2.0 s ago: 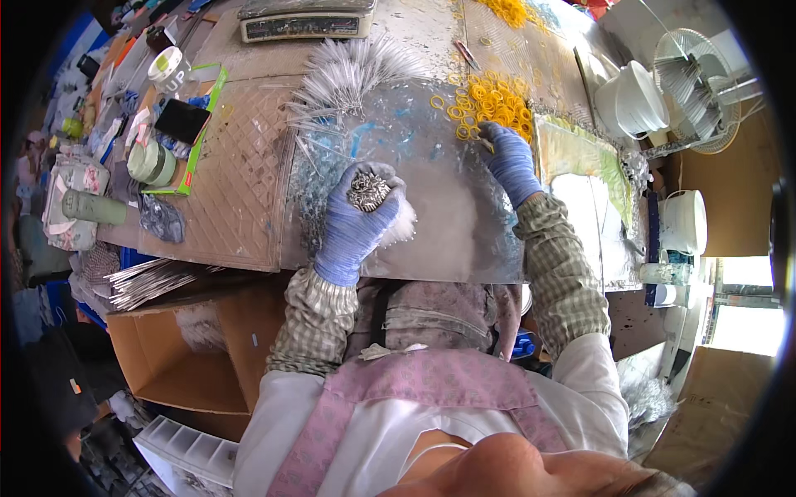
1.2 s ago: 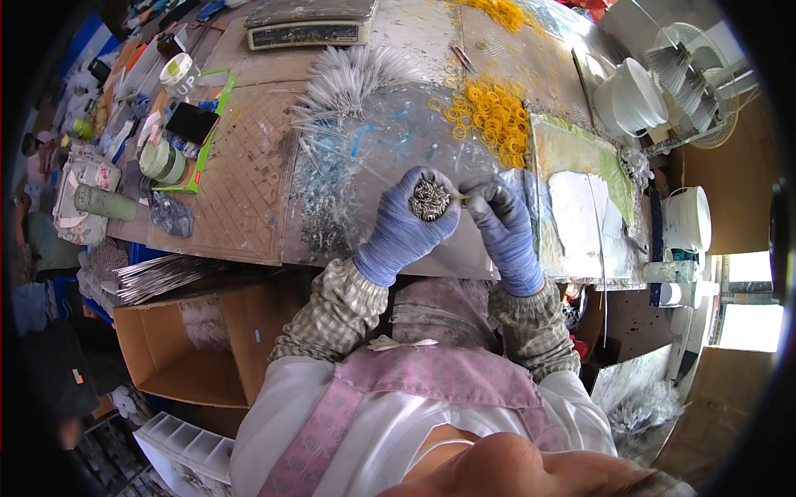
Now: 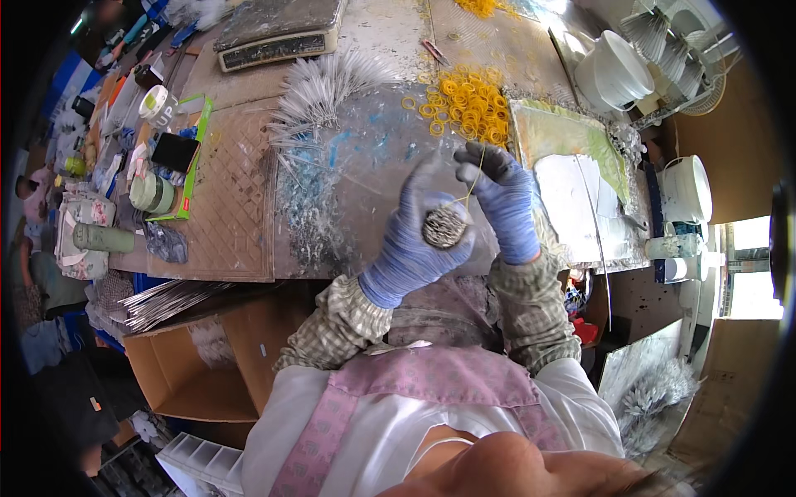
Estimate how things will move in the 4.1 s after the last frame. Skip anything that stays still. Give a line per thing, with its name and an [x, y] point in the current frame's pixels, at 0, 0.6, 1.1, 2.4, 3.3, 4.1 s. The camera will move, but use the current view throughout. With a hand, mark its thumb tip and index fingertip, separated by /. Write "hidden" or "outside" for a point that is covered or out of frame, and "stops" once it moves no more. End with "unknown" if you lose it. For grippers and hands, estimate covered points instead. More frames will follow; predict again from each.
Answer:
banded bundle of white-tipped wire brushes: [444, 227] [460, 204] [438, 195] [436, 246] [431, 236] [442, 275]
yellow rubber band: [473, 184] [460, 190] [453, 198] hidden hidden hidden
left hand: [466, 231]/[419, 146] [457, 210]/[454, 171] [456, 223]/[444, 195] [426, 244]/[423, 220] [429, 252]/[421, 218] [422, 270]/[427, 246]
right hand: [472, 168]/[469, 145] [441, 203]/[450, 166] [447, 224]/[442, 150] [438, 247]/[442, 222] [435, 258]/[439, 219] [432, 282]/[449, 222]

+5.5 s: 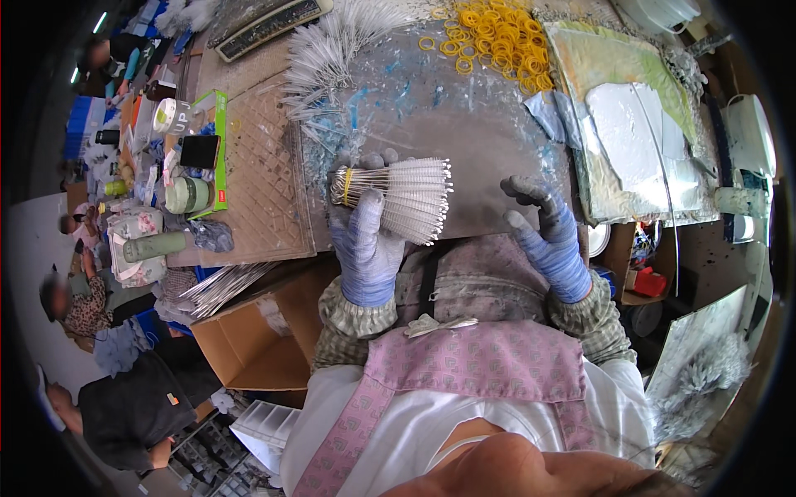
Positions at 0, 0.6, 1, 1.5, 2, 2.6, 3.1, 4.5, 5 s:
banded bundle of white-tipped wire brushes: [398, 195] [392, 112] outside outside outside outside outside hidden hidden
yellow rubber band: [347, 186] [278, 70] [243, 7] outside outside outside outside hidden hidden
left hand: [370, 196]/[351, 152] [409, 116]/[346, 53] outside outside outside outside outside unknown
right hand: [507, 216]/[512, 184] [384, 143]/[381, 82] outside outside outside outside outside [472, 193]/[467, 180] [486, 185]/[482, 175]

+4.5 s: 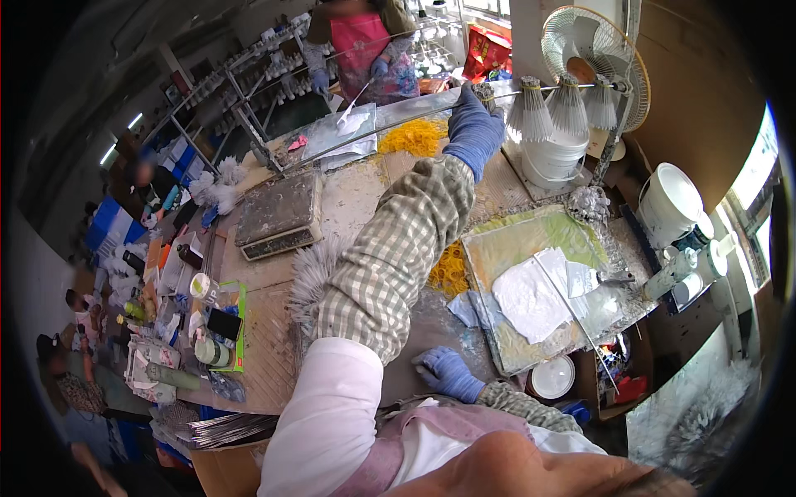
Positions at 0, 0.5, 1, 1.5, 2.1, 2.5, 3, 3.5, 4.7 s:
banded bundle of white-tipped wire brushes: [488, 107] [468, 114] [468, 114] [468, 114] [468, 114] [468, 114] [468, 114] [468, 114] hidden
pile of loose white wire brushes: [317, 273] [317, 273] [317, 273] [326, 266] [331, 298] stops
bunch of white brushes with looped wire handles: hidden hidden hidden hidden [356, 337] [344, 333] [341, 327] [353, 325] [332, 338]
left hand: [498, 113]/[458, 85] [419, 316]/[393, 278] [305, 315]/[291, 299] [320, 260]/[304, 248] [314, 305]/[301, 296] [304, 335]/[297, 322] [284, 367]/[281, 358] [369, 374]/[353, 331] [346, 370]/[311, 339]
right hand: [418, 370]/[415, 362] [427, 363]/[424, 357] [325, 347]/[321, 303] [334, 257]/[341, 228] [339, 292]/[326, 269] [359, 383]/[351, 369] [357, 362]/[345, 346] [376, 345]/[377, 334] [343, 357]/[348, 311]

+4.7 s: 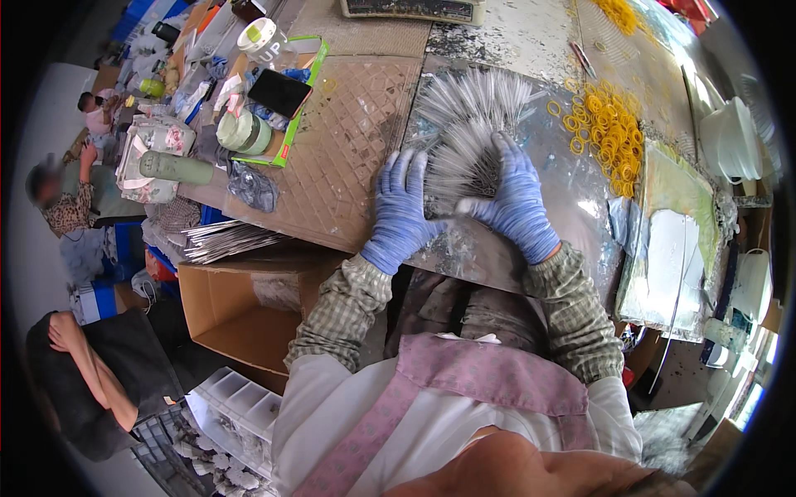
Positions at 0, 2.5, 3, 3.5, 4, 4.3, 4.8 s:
pile of loose white wire brushes: [475, 99] [475, 99] [475, 95] [494, 96] [489, 98] [490, 99] [496, 97]
bunch of white brushes with looped wire handles: [460, 162] [472, 173] [470, 190] [470, 213] [448, 226] [431, 193] [437, 167]
left hand: [449, 212]/[426, 150] [447, 177]/[495, 141] [469, 175]/[474, 162] [454, 203]/[465, 185] [433, 222]/[444, 200] [415, 217]/[432, 169] [413, 195]/[438, 130]
right hand: [462, 194]/[498, 137] [507, 174]/[509, 160] [474, 124]/[477, 111] [440, 131]/[438, 95] [439, 146]/[447, 104] [460, 144]/[460, 123] [457, 132]/[463, 123]

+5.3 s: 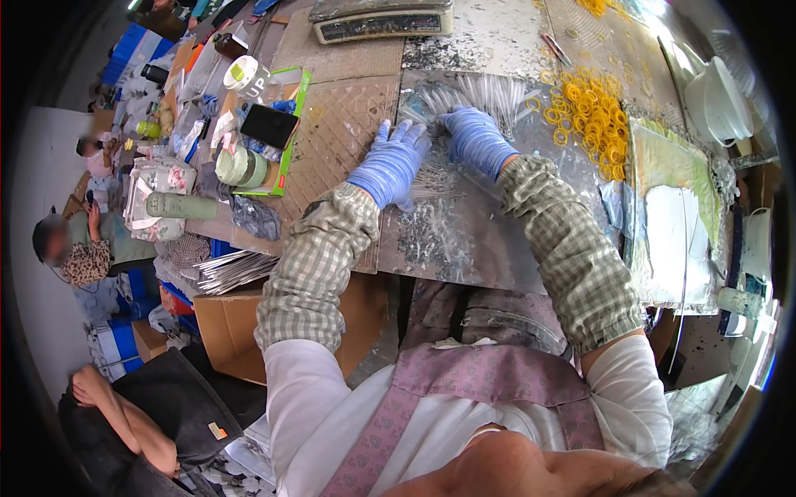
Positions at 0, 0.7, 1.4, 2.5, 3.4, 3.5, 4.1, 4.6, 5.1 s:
bunch of white brushes with looped wire handles: [425, 181] [422, 197] [429, 197] [508, 225] [532, 219] [517, 215] [532, 255] [539, 235] [524, 221]
left hand: [405, 206]/[422, 141] [407, 221]/[414, 182] [412, 208]/[423, 173] [533, 236]/[525, 194] [543, 224]/[538, 185] [541, 234]/[526, 179] [536, 271]/[540, 210] [540, 276]/[540, 213] [520, 250]/[519, 204]
right hand: [443, 137]/[442, 128] [427, 137]/[444, 123] [464, 188]/[462, 178] [482, 236]/[498, 196] [505, 258]/[534, 153] [506, 268]/[552, 170] [516, 274]/[536, 219] [538, 260]/[541, 209] [523, 249]/[533, 212]

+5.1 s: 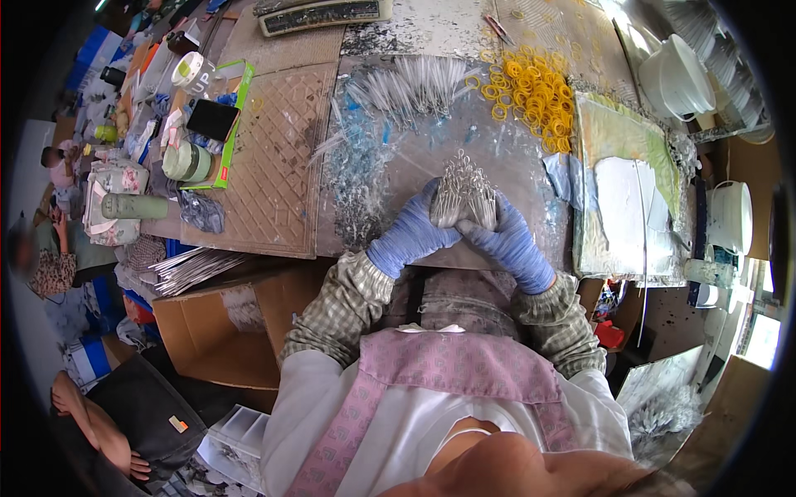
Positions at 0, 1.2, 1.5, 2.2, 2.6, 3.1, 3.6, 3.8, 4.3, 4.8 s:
bunch of white brushes with looped wire handles: [463, 196] [336, 199] [306, 201] [467, 209] [471, 213] [464, 199] [470, 194] [469, 210] [472, 197] [489, 199]
left hand: [462, 226]/[457, 180] [356, 188]/[336, 167] [317, 189]/[290, 170] [487, 231]/[486, 173] [488, 247]/[480, 175] [487, 238]/[471, 165] [489, 239]/[472, 163] [488, 244]/[473, 171] [491, 242]/[471, 164] [507, 213]/[503, 173]
right hand: [462, 223]/[472, 186] [469, 229]/[503, 175] [381, 294]/[363, 236] [462, 238]/[461, 184] [453, 238]/[468, 181] [453, 226]/[475, 168] [454, 224]/[481, 165] [458, 230]/[469, 177] [453, 229]/[477, 172] [480, 232]/[502, 164]

